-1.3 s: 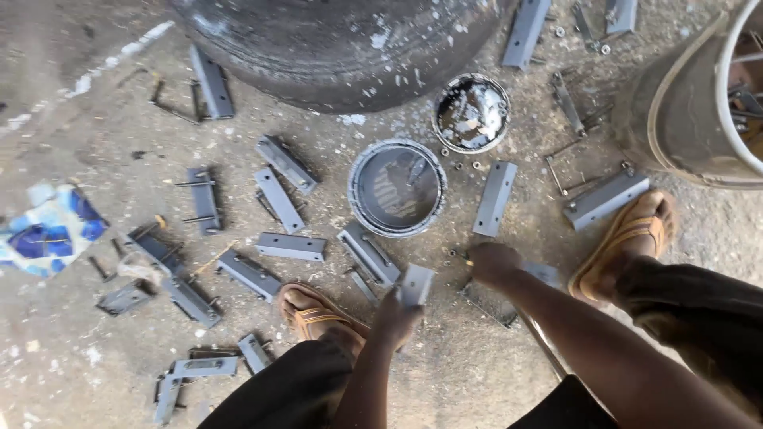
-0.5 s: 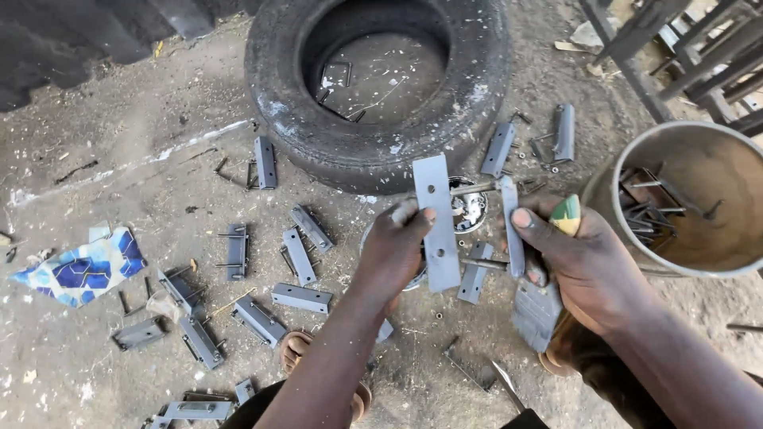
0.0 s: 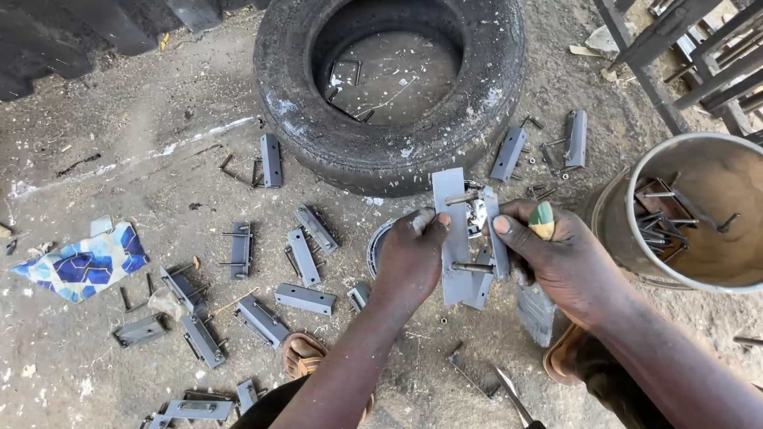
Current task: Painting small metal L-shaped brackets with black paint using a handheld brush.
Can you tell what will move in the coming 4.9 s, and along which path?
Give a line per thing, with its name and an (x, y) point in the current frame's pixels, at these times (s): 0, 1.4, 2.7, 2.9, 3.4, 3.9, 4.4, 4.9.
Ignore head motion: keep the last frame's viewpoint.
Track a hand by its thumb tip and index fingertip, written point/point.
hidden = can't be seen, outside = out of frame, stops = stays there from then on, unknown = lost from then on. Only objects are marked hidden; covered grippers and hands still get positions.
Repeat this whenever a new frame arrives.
paintbrush with green-tipped handle: (539, 280) (499, 360) (554, 214) (580, 254) (539, 244) (525, 254) (520, 257) (518, 261)
grey angle bracket: (453, 236) (361, 184) (425, 212) (423, 219) (438, 230) (433, 231) (435, 235) (428, 236)
grey flat strip with two bolts: (495, 232) (404, 224) (395, 209) (391, 209) (420, 214) stops
grey flat strip with two bolts: (471, 374) hidden (503, 204) (540, 252) (504, 238) (487, 250) (482, 251) (479, 255)
left hand: (445, 215)/(444, 246) (376, 185)/(387, 176) (383, 182)/(425, 196) (386, 192)/(423, 204) (413, 193)/(434, 203) (409, 189)/(432, 204) (411, 191)/(431, 204) (404, 189)/(419, 206)
right hand: (495, 220)/(493, 242) (467, 365)/(464, 360) (512, 206)/(506, 202) (528, 191)/(529, 216) (520, 185)/(515, 191) (505, 198)/(502, 199) (502, 199)/(498, 201) (495, 198)/(488, 203)

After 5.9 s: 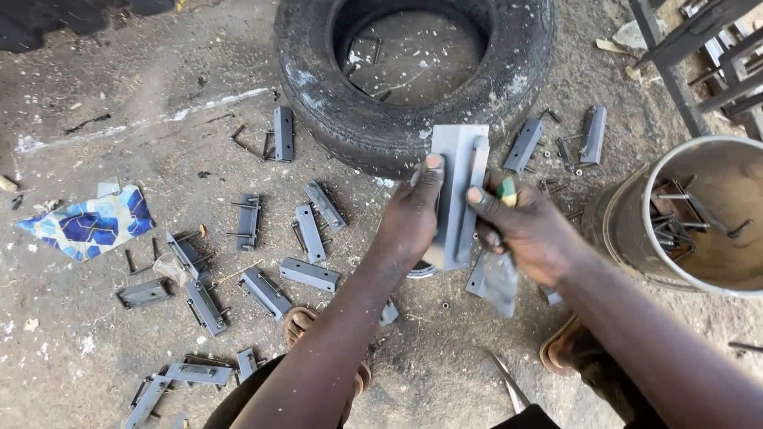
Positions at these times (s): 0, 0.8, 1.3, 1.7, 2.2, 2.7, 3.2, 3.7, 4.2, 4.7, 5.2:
paintbrush with green-tipped handle: (502, 256) (461, 336) (550, 261) (555, 322) (541, 321) (530, 296) (547, 224) (560, 271) (576, 247) (579, 238) (569, 237)
grey angle bracket: (455, 197) (450, 345) (454, 337) stops
grey flat strip with two bolts: (472, 200) (454, 342) (459, 334) stops
grey angle bracket with bolts fitted: (552, 292) (552, 292) (552, 292) (595, 248) (596, 252) (575, 211) (482, 177) (475, 163) (508, 194) (554, 144) (549, 143)
thin metal bar with two bolts: (536, 254) (536, 254) (536, 254) (536, 254) (536, 254) hidden hidden hidden (560, 178) (559, 173) (549, 175)
left hand: (452, 160)/(446, 179) (445, 187)/(424, 192) (413, 202)/(395, 210) (376, 202)/(357, 206) (408, 195)/(396, 180) (482, 216)/(470, 221) (457, 172)/(448, 176) (415, 158)/(435, 179) (430, 168)/(457, 188) (447, 142)/(473, 166) (446, 146)/(472, 160)
right hand: (467, 194)/(458, 202) (449, 342)/(454, 338) (544, 263)/(546, 257) (573, 263)/(605, 288) (557, 267)/(583, 297) (521, 250)/(519, 253) (538, 222)/(535, 229) (541, 229)/(551, 210) (571, 158)/(557, 157) (572, 149)/(560, 153) (562, 152)/(549, 164)

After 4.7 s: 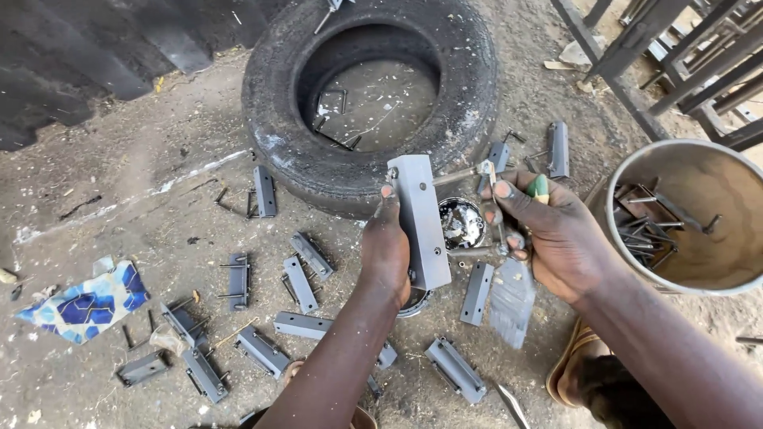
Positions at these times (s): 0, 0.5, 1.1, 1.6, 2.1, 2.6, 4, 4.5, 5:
paintbrush with green-tipped handle: (520, 272) (510, 272) (511, 277) (514, 276) (512, 280) (507, 279) (518, 220) (514, 220) (502, 246)
thin metal bar with two bolts: (495, 210) (483, 214) (476, 230) (481, 229) (479, 233) (468, 215) (476, 227) (472, 229) (460, 230)
left hand: (391, 194)/(422, 210) (392, 196)/(420, 205) (399, 191)/(425, 205) (400, 191)/(425, 204) (402, 188)/(421, 187) (396, 183)/(419, 191) (394, 194)/(427, 206) (404, 190)/(425, 184) (398, 183)/(413, 181)
right hand: (498, 189)/(490, 193) (488, 193)/(481, 205) (479, 205)/(452, 178) (483, 202)/(461, 178) (485, 207)/(460, 182) (473, 207)/(463, 177) (480, 188)/(480, 183) (476, 187)/(480, 185) (472, 194)/(465, 182)

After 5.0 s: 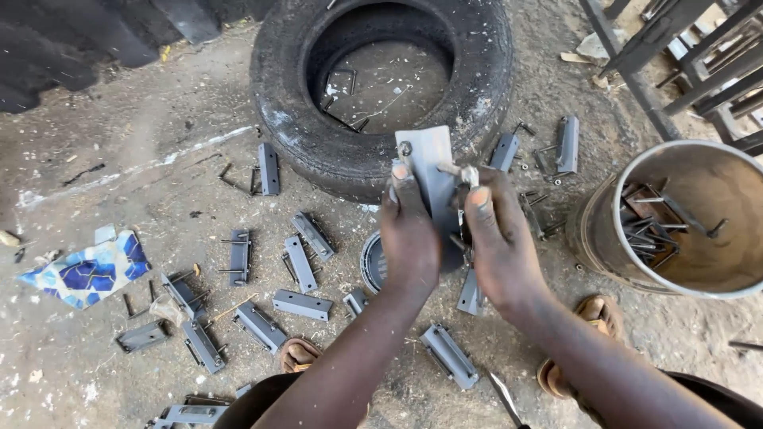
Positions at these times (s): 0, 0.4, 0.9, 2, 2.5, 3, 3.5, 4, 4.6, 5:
paintbrush with green-tipped handle: (504, 233) (494, 251) (493, 259) (529, 355) (530, 294) (532, 230) (537, 246) (582, 182) (508, 279) (485, 276)
grey angle bracket with bolts fitted: (432, 197) (418, 202) (430, 217) (502, 330) (511, 331) stops
thin metal bar with two bolts: (467, 212) (470, 213) (452, 224) (508, 331) (519, 325) stops
grey angle bracket: (471, 292) (471, 292) (471, 292) (471, 292) (471, 292) (471, 292) (467, 279) (460, 247) (428, 225) (420, 221)
bare metal strip with two bolts: hidden hidden hidden (527, 210) (527, 210) (530, 210) (540, 194) (580, 102) (469, 213) (437, 216)
left hand: (403, 164)/(418, 163) (393, 169)/(400, 175) (405, 180)/(423, 178) (457, 214)/(444, 230) (444, 219)/(440, 235) (483, 289)/(474, 292) (468, 287)/(451, 276) (465, 239)/(463, 236) (421, 213)/(420, 210) (415, 221)/(420, 214)
right hand: (478, 179)/(471, 166) (483, 169)/(433, 196) (454, 196)/(442, 193) (512, 319)/(512, 327) (534, 226)/(536, 211) (532, 226)/(530, 223) (529, 210)/(534, 209) (555, 112)/(551, 116) (475, 217)/(463, 208) (448, 220)/(440, 217)

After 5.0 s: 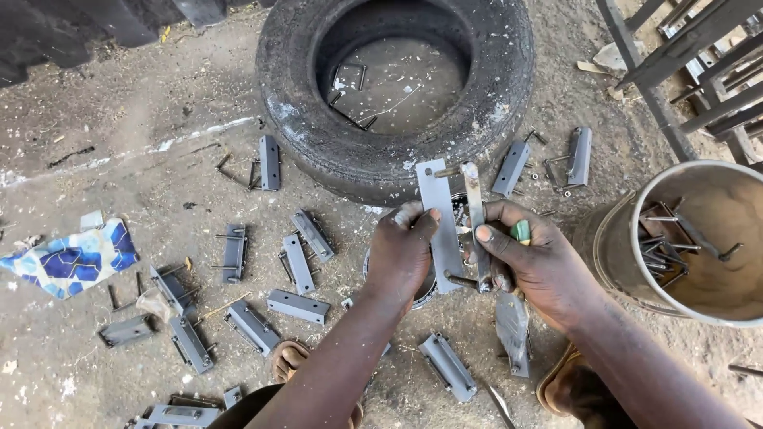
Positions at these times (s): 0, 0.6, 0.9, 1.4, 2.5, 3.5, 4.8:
paintbrush with green-tipped handle: (514, 292) (507, 299) (507, 299) (503, 302) (515, 283) (515, 293) (579, 283)
grey angle bracket: (441, 226) (441, 226) (442, 226) (439, 221) (423, 219) (435, 208) (531, 219)
bare metal strip with two bolts: (477, 226) (471, 226) (472, 229) (466, 229) (446, 202) (445, 202) (536, 218)
left hand: (437, 227)/(440, 219) (442, 221)/(447, 218) (443, 221)/(449, 219) (441, 217)/(446, 214) (412, 210)/(415, 210) (421, 197)/(424, 216) (479, 252)/(466, 255)
right hand: (476, 229)/(467, 224) (475, 234)/(465, 229) (474, 236)/(465, 233) (470, 234)/(460, 234) (466, 230)/(460, 225) (466, 239)/(461, 207) (515, 233)/(532, 226)

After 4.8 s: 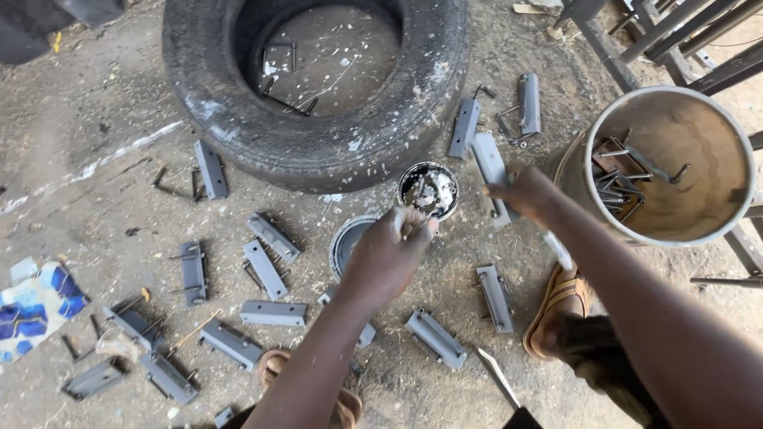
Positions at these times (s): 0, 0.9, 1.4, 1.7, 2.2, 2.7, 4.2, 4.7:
paintbrush with green-tipped handle: (548, 236) (525, 229) (506, 257) (503, 213) (518, 309) (455, 259) (446, 272) (453, 281)
grey angle bracket: (494, 179) (468, 211) (470, 209) (468, 164) (431, 232) (350, 204) (368, 202) (360, 203)
bare metal strip with two bolts: (497, 178) (472, 193) (461, 172) (454, 158) (411, 242) (331, 211) (347, 206) (340, 210)
short metal strip with two bolts: hidden (498, 188) hidden hidden hidden (407, 189) (420, 195) (410, 206)
left hand: (437, 229)/(427, 233) (450, 240)/(456, 241) (461, 205)/(460, 228) (474, 157)/(466, 176) (376, 197)/(404, 195) (295, 170)/(329, 180) (327, 166)/(348, 159) (318, 174)/(345, 179)
right hand: (479, 197)/(495, 186) (494, 197)/(504, 193) (466, 207)/(475, 207) (461, 168)/(457, 163) (458, 218)/(439, 219) (418, 205)/(410, 203) (431, 207)/(415, 199) (424, 217)/(416, 229)

